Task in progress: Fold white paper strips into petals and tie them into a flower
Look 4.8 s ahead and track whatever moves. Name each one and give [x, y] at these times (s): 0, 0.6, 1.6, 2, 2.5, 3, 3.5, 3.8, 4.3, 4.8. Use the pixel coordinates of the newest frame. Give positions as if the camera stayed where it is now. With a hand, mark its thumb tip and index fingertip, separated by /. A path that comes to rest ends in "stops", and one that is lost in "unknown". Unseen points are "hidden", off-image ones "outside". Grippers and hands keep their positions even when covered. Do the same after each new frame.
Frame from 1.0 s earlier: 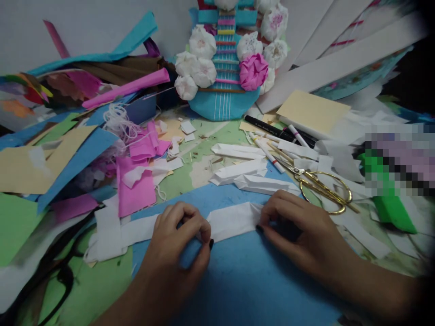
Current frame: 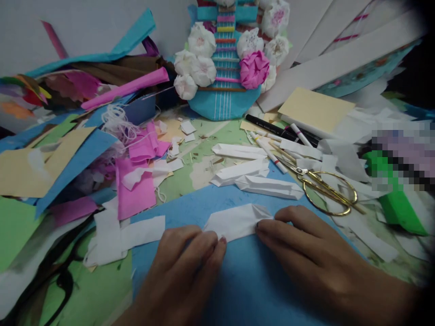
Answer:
folded white paper petal: [235, 222] [236, 224] [236, 225] [236, 223] [239, 227] [241, 273] [228, 279] [215, 271] [221, 276] [221, 272]
left hand: [208, 257]/[226, 245] [231, 279]/[239, 245] [230, 272]/[231, 247] [276, 299]/[244, 238] [265, 298]/[227, 247] [198, 302]/[226, 250] [192, 256]/[216, 245] [204, 276]/[220, 249] outside outside/[191, 315]
right hand: [278, 246]/[263, 248] [271, 260]/[244, 237] [275, 245]/[264, 235] [270, 248]/[263, 234] [289, 247]/[271, 252] [260, 210]/[235, 220] [230, 226]/[218, 238] [246, 240]/[233, 240] [260, 252]/[241, 255] [260, 256]/[242, 260]

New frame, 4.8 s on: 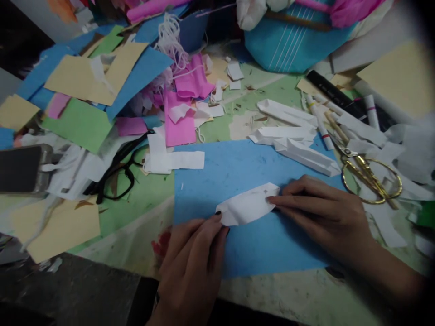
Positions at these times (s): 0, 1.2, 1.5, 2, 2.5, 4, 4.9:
folded white paper petal: [247, 205] [253, 200] [255, 199] [257, 202] [253, 203] stops
left hand: [222, 229]/[221, 220] [239, 223]/[237, 213] [268, 221]/[240, 213] [224, 218]/[238, 201] [222, 221]/[231, 210] [228, 212]/[229, 214] [228, 232]/[241, 214]
right hand: [283, 205]/[268, 202] [289, 198]/[277, 195] [286, 198]/[281, 200] [292, 203]/[277, 200] [290, 206]/[275, 206] [286, 200]/[283, 203] [282, 225]/[281, 225]

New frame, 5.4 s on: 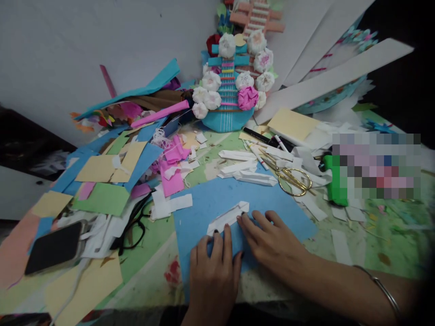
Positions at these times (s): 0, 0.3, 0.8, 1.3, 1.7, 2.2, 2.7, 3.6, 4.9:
folded white paper petal: [228, 218] [228, 219] [228, 218] [228, 219] [229, 226] [230, 227] [233, 184] [230, 187] [229, 183]
left hand: [233, 249]/[229, 227] [229, 250]/[223, 232] [225, 254]/[223, 234] [214, 249]/[219, 233] [206, 244]/[213, 239] [214, 230]/[217, 234] [220, 180]/[216, 180] [219, 189]/[218, 187] [213, 188]/[217, 184]
right hand: [246, 237]/[239, 227] [246, 235]/[241, 227] [257, 231]/[242, 217] [262, 217]/[241, 215] [262, 217]/[242, 219] [242, 210]/[233, 209] [249, 177]/[238, 176] [245, 186]/[241, 184] [253, 183]/[245, 182]

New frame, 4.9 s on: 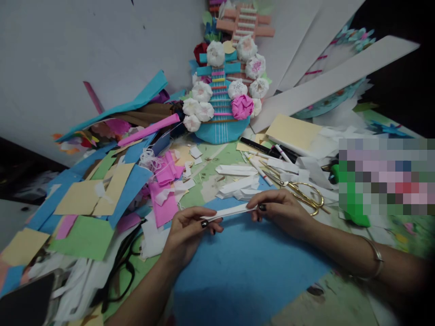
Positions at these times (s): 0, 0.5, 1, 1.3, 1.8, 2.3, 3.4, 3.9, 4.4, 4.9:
folded white paper petal: [230, 212] [233, 210] [237, 214] [239, 222] [238, 224] [231, 219] [240, 231] [242, 227] [242, 230] [233, 222]
folded white paper petal: [255, 194] [255, 194] [255, 194] [255, 194] [255, 194] [255, 194] [255, 194] [240, 213] [236, 215] [231, 215]
left hand: [211, 222]/[216, 214] [221, 217]/[218, 212] [226, 222]/[224, 215] [229, 227]/[230, 220] [230, 228]/[235, 231] [225, 223]/[227, 226] [225, 227]/[223, 239] [230, 224]/[230, 231] [233, 226]/[233, 235] [223, 217]/[221, 223]
right hand: [258, 209]/[249, 208] [251, 208]/[250, 196] [249, 214]/[247, 207] [245, 226]/[239, 224] [245, 223]/[239, 219] [248, 214]/[245, 216] [260, 192]/[259, 190] [254, 212]/[253, 212] [251, 220]/[249, 219] [249, 225]/[241, 222]

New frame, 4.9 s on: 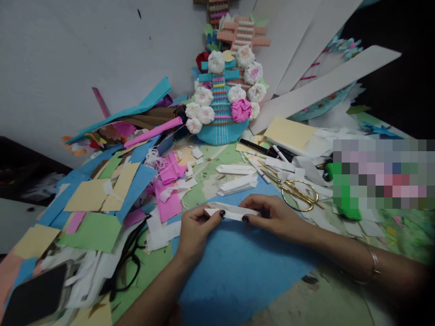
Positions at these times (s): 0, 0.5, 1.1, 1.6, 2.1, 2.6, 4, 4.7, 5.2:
folded white paper petal: [231, 210] [232, 205] [233, 201] [231, 203] [232, 203] [233, 208] [234, 210] [231, 216] [230, 210]
left hand: [223, 211]/[221, 217] [222, 212]/[207, 194] [224, 217]/[224, 200] [225, 215]/[226, 205] [224, 215]/[224, 206] [226, 218]/[227, 212] [218, 216]/[223, 210] [224, 218]/[227, 219] [219, 208]/[217, 208]
right hand: [247, 218]/[240, 216] [249, 209]/[244, 205] [256, 199]/[260, 191] [253, 201]/[253, 199] [254, 199]/[252, 194] [250, 203]/[243, 201] [257, 208]/[247, 205] [250, 211]/[244, 213] [246, 216]/[245, 218]

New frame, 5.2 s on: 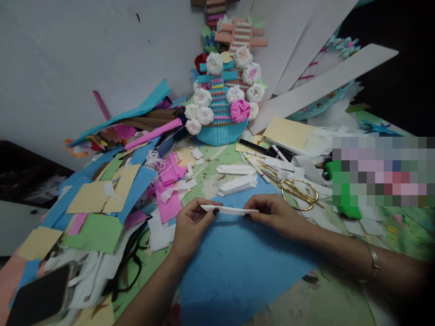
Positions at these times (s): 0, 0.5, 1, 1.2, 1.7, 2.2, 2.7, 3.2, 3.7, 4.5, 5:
folded white paper petal: [230, 211] [218, 218] [229, 222] [233, 226] [236, 232] [238, 232] [237, 232] [235, 232] [235, 238] [209, 214] [207, 211]
folded white paper petal: [230, 210] [218, 217] [229, 221] [233, 225] [236, 231] [238, 232] [237, 232] [235, 231] [235, 238] [210, 212] [207, 209]
left hand: [219, 208]/[217, 207] [219, 207]/[230, 216] [239, 226]/[241, 234] [240, 231]/[242, 240] [236, 237]/[240, 239] [238, 237]/[239, 243] [236, 235]/[238, 244] [239, 238]/[242, 247] [241, 241]/[243, 247] [221, 211]/[222, 226] [218, 209]/[222, 220]
right hand: [246, 216]/[245, 218] [232, 230]/[231, 226] [247, 212]/[237, 204] [249, 213]/[242, 216] [247, 226]/[243, 230] [247, 229]/[243, 232] [247, 232]/[240, 234] [247, 225]/[243, 230] [244, 234]/[241, 239] [242, 182]/[237, 183] [247, 180]/[242, 181]

